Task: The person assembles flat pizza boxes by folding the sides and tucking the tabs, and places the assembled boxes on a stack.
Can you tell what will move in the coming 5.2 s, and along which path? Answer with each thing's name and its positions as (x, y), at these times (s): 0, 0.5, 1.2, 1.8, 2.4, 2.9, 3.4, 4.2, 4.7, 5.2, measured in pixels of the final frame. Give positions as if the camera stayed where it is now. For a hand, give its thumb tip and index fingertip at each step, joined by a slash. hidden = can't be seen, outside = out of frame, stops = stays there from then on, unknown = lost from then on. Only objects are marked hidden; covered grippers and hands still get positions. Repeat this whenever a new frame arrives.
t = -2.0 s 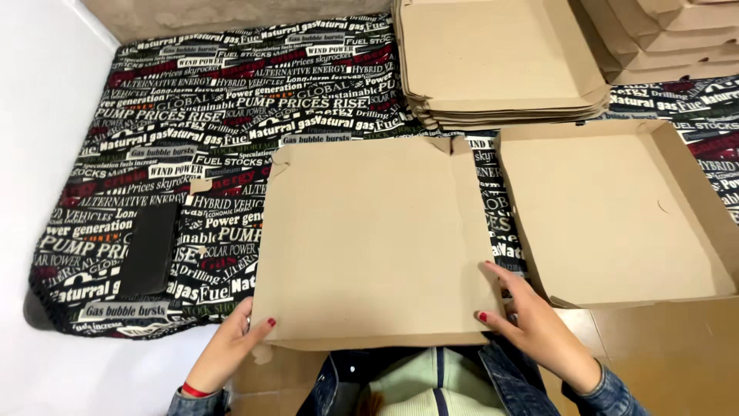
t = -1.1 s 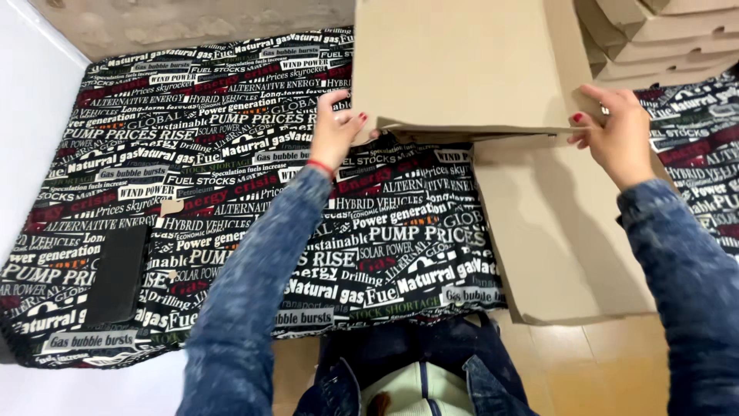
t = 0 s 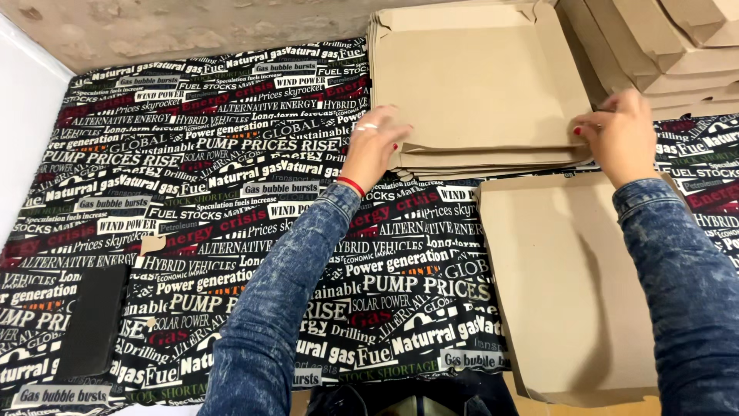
flattened cardboard pizza box half: (476, 81) (470, 96) (467, 106) stops
cardboard pizza box tray with vent holes: (577, 283) (577, 283) (551, 337) (389, 327) (383, 349) (375, 359) (376, 356) (361, 341) (366, 339) (364, 353)
left hand: (396, 151)/(408, 132) (426, 191)/(437, 161) (389, 221)/(381, 185) (298, 214)/(304, 195) (323, 217)/(325, 212) (324, 219)/(325, 216) (326, 220)/(325, 219) (282, 287)/(286, 221) (298, 227)/(307, 220) (306, 227)/(312, 217)
right hand: (580, 126)/(582, 121) (550, 159)/(550, 122) (611, 210)/(605, 208) (474, 208)/(476, 195) (469, 207)/(463, 199) (460, 213)/(455, 210) (469, 205)/(470, 202) (487, 232)/(492, 225) (474, 332)/(474, 338) (443, 206)/(433, 198)

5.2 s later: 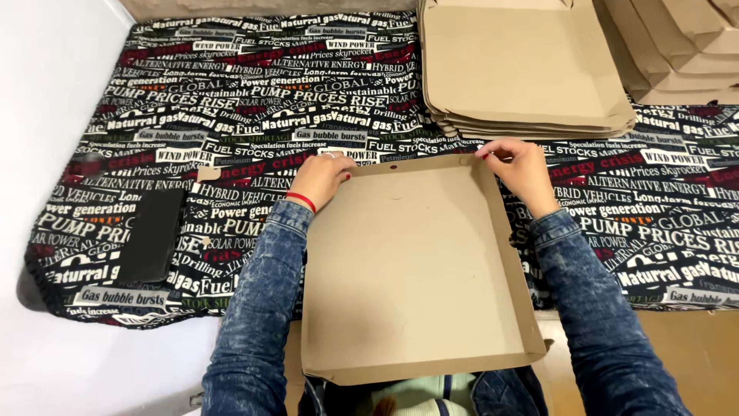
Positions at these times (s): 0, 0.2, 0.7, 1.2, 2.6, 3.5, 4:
cardboard pizza box tray with vent holes: (416, 268) (415, 270) (416, 270) (422, 267) (425, 264) (391, 264) (405, 271)
left hand: (350, 175)/(356, 167) (349, 175)/(355, 167) (348, 175)/(356, 169) (349, 175)/(357, 169) (334, 181)/(338, 162) (334, 167)/(339, 163) (347, 173)/(357, 166)
right hand: (485, 159)/(478, 149) (487, 157)/(482, 146) (486, 165)/(479, 153) (491, 158)/(475, 154) (485, 160)/(480, 156) (498, 310)/(507, 311) (462, 152)/(453, 148)

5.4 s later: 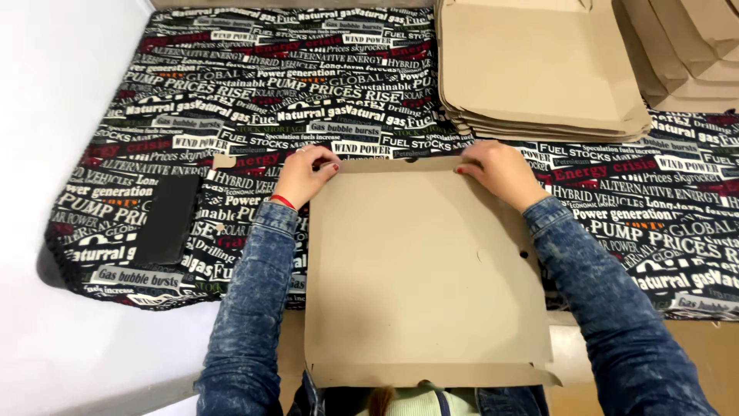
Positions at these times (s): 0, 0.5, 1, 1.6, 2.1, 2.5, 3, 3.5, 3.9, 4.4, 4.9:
cardboard pizza box tray with vent holes: (421, 272) (439, 237) (397, 259) (397, 259) (402, 256) (403, 258) (403, 257) (403, 253) (394, 248) (507, 88) (522, 55)
left hand: (336, 168)/(338, 158) (319, 199)/(324, 182) (324, 163)/(326, 155) (324, 162)/(326, 155) (309, 162)/(308, 150) (319, 162)/(324, 160) (342, 190)/(342, 160) (285, 317)/(284, 308) (281, 329)/(301, 319) (377, 152)/(381, 139) (431, 71)/(417, 73)
right hand: (459, 169)/(461, 155) (551, 193)/(564, 204) (497, 250)/(513, 259) (478, 153)/(470, 150) (483, 171)/(479, 155) (480, 174)/(479, 152) (457, 201)/(463, 163) (528, 307)/(528, 285) (523, 313)/(513, 312) (622, 171)/(620, 160) (617, 84)/(616, 83)

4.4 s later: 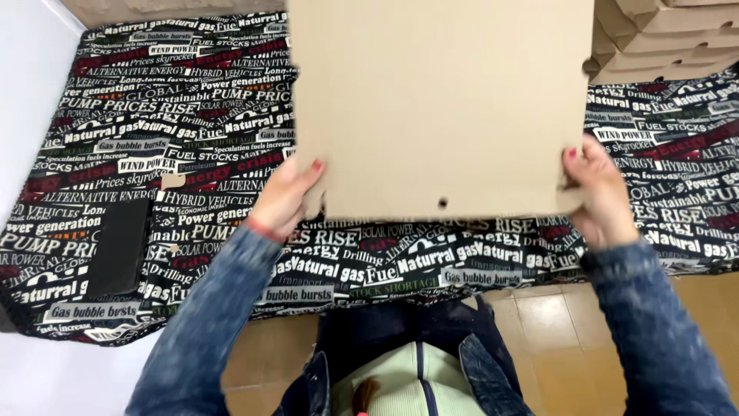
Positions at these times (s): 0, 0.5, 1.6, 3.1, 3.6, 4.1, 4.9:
cardboard pizza box tray with vent holes: (441, 87) (464, 45) (466, 38) stops
closed brown pizza box: hidden outside outside outside (650, 4) outside outside
left hand: (320, 163)/(327, 147) (376, 70)/(364, 73) (369, 71)/(371, 75) (374, 77)/(378, 79) stops
right hand: (560, 156)/(559, 146) (556, 66)/(557, 65) (663, 36)/(650, 38) (726, 18)/(708, 13) (717, 6)/(697, 29) outside (677, 22)/(680, 20)

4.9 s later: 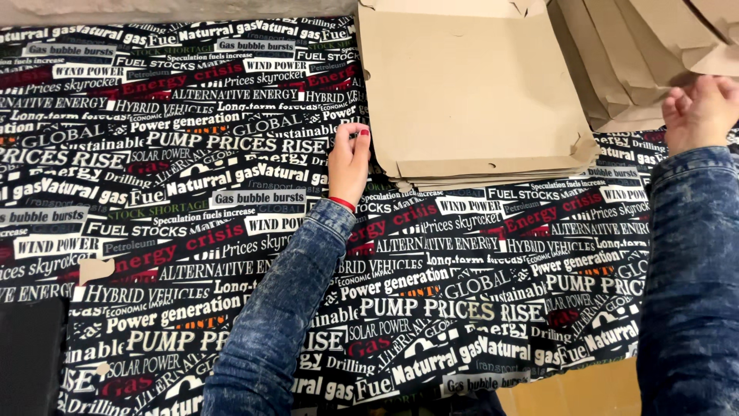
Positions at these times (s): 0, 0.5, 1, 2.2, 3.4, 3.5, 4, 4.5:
brown cardboard pizza box lid: (716, 21) (695, 24) (716, 26) (722, 79) (230, 125) (236, 128) (225, 106) (226, 163)
brown cardboard pizza box base tray: hidden hidden (667, 45) hidden hidden hidden (251, 219) (268, 305)
closed brown pizza box: (664, 49) (651, 54) (655, 76) (642, 180) (169, 385) (196, 405) stops
left hand: (364, 134)/(367, 133) (364, 139)/(368, 139) (367, 138)/(370, 137) (342, 143)/(343, 139) (92, 187)/(136, 176) (119, 176)/(136, 167) (125, 209)/(89, 170) (127, 293)/(80, 250)
right hand: (702, 78)/(707, 76) (705, 69)/(681, 85) (719, 88)/(709, 104) (690, 208)/(694, 176) (382, 171)/(369, 154) (373, 162)/(362, 150) (390, 164)/(387, 152) (386, 235)/(393, 202)

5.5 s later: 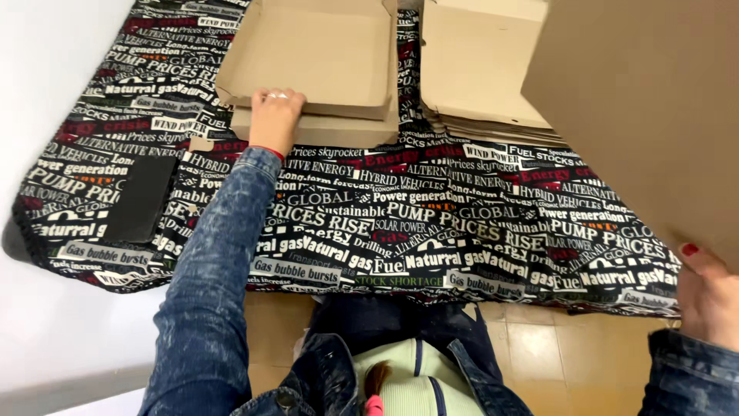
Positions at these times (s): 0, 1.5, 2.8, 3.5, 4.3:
brown cardboard pizza box lid: (658, 110) (412, 260) (415, 258) (418, 234) (376, 262)
brown cardboard pizza box base tray: (314, 55) (300, 30) stops
left hand: (287, 117)/(303, 108) (346, 163)/(356, 152) (345, 164)/(351, 152) (333, 201)/(341, 146) (330, 157)/(338, 148)
right hand: (684, 245)/(690, 221) (498, 164)/(488, 154) (494, 177)/(501, 159) (518, 181)/(524, 192) (484, 168)/(481, 165)

